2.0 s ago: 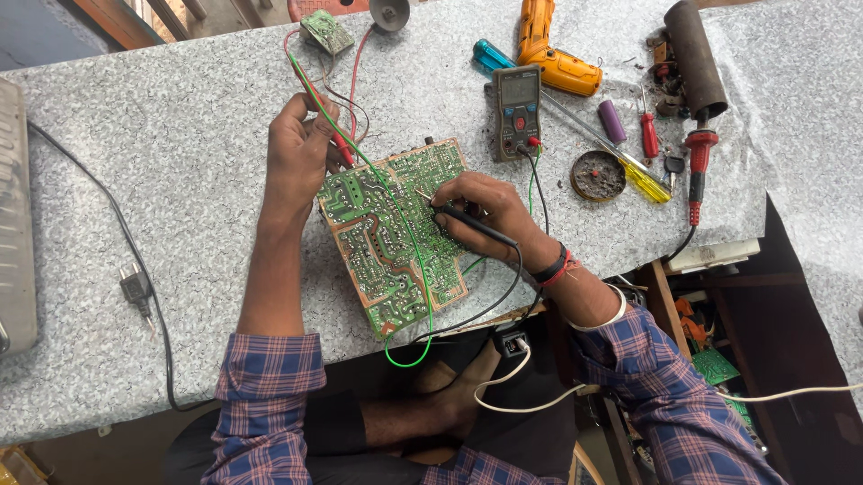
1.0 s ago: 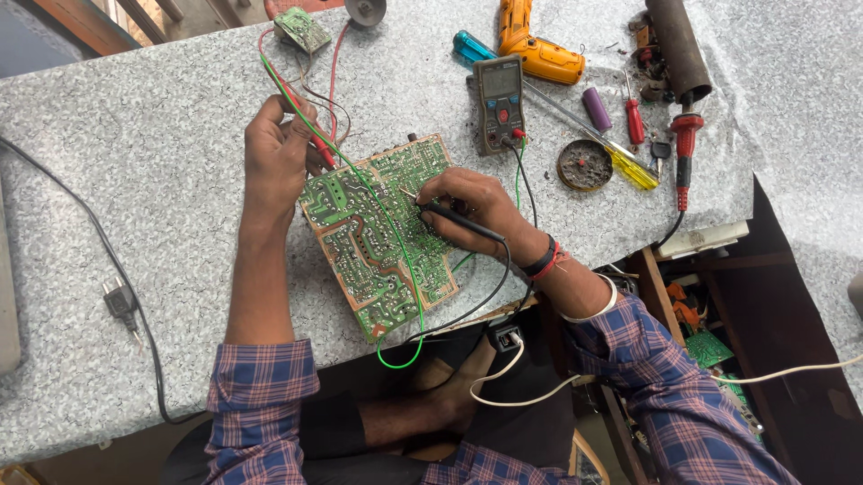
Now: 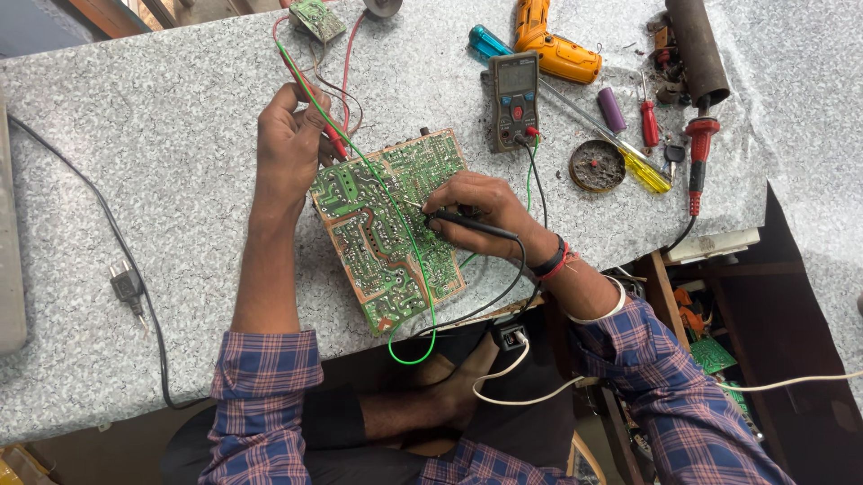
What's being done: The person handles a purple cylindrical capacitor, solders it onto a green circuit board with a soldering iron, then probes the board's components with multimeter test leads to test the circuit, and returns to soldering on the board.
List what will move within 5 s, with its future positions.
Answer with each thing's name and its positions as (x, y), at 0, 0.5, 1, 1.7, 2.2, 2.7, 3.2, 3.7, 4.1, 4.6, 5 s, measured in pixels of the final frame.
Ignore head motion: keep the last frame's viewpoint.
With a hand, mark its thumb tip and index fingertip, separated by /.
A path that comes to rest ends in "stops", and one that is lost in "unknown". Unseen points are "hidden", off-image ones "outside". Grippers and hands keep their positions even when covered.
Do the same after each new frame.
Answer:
red multimeter probe: (317, 106) (319, 107) (307, 106) (305, 120) (306, 117) (313, 116) (318, 112) stops
left hand: (326, 95)/(323, 103) (328, 96)/(326, 103) (319, 97)/(313, 98) (316, 113)/(319, 129) (319, 106)/(323, 119) (325, 103)/(331, 112) (327, 99)/(335, 109) (332, 100)/(338, 106) stops

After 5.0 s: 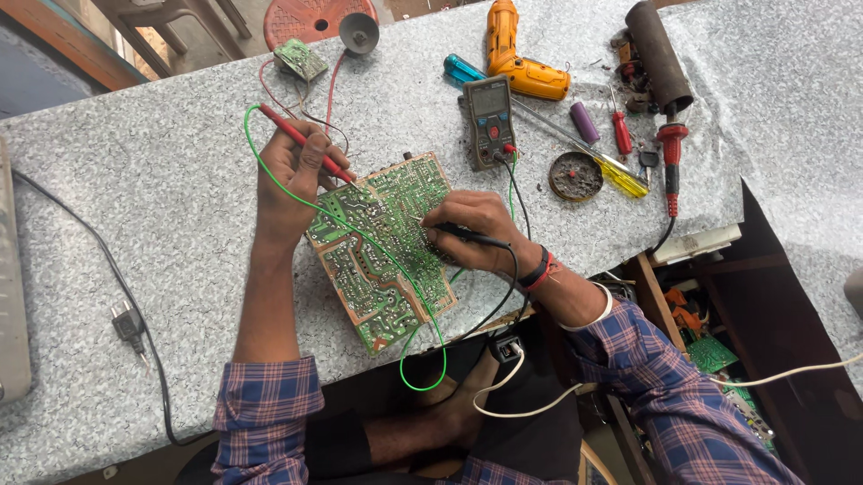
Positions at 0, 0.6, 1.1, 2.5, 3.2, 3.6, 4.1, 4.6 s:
red multimeter probe: (307, 144) (311, 139) (323, 148) (349, 165) (417, 219) (257, 155) (317, 141) (334, 141)
black multimeter probe: (469, 234) (491, 207) (466, 224) (471, 178) (300, 137) (195, 112) (270, 126) (272, 143)
red-handled soldering iron: (672, 141) (672, 141) (672, 141) (672, 141) (672, 141) (672, 141) (672, 143) (707, 135)
left hand: (321, 135)/(326, 138) (322, 132)/(329, 135) (324, 133)/(332, 140) (376, 173)/(366, 166) (407, 202)/(422, 193) (202, 140)/(190, 122) (276, 131)/(267, 111) (289, 130)/(289, 116)
right hand: (435, 236)/(429, 227) (449, 196)/(442, 193) (437, 229)/(426, 216) (455, 181)/(466, 163) (434, 215)/(435, 182) (519, 157)/(524, 130) (686, 191)/(663, 181) (739, 153)/(700, 147)

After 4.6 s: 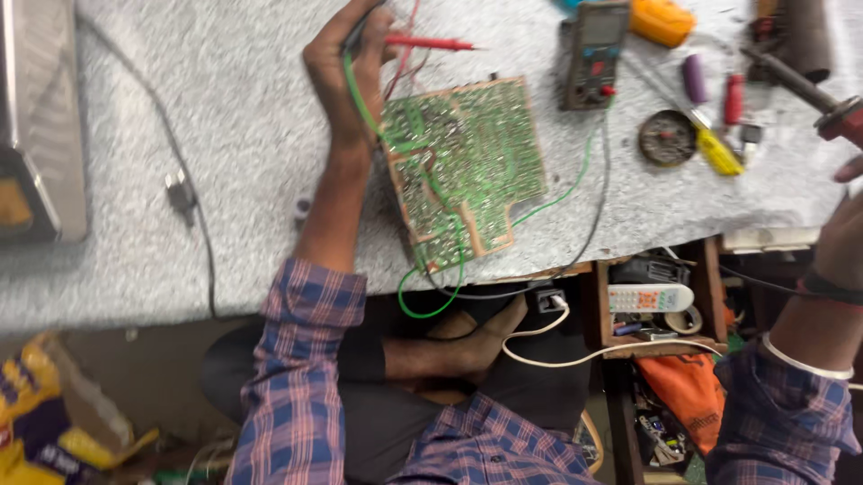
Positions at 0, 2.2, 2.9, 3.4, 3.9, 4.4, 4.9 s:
red multimeter probe: (423, 42) (433, 65) stops
red-handled soldering iron: (844, 119) (563, 148) stops
left hand: (380, 17)/(382, 1) (386, 40)/(397, 56) (389, 35)/(399, 51) (390, 30)/(396, 44) stops
right hand: outside/(828, 132) (581, 173)/(579, 153) stops

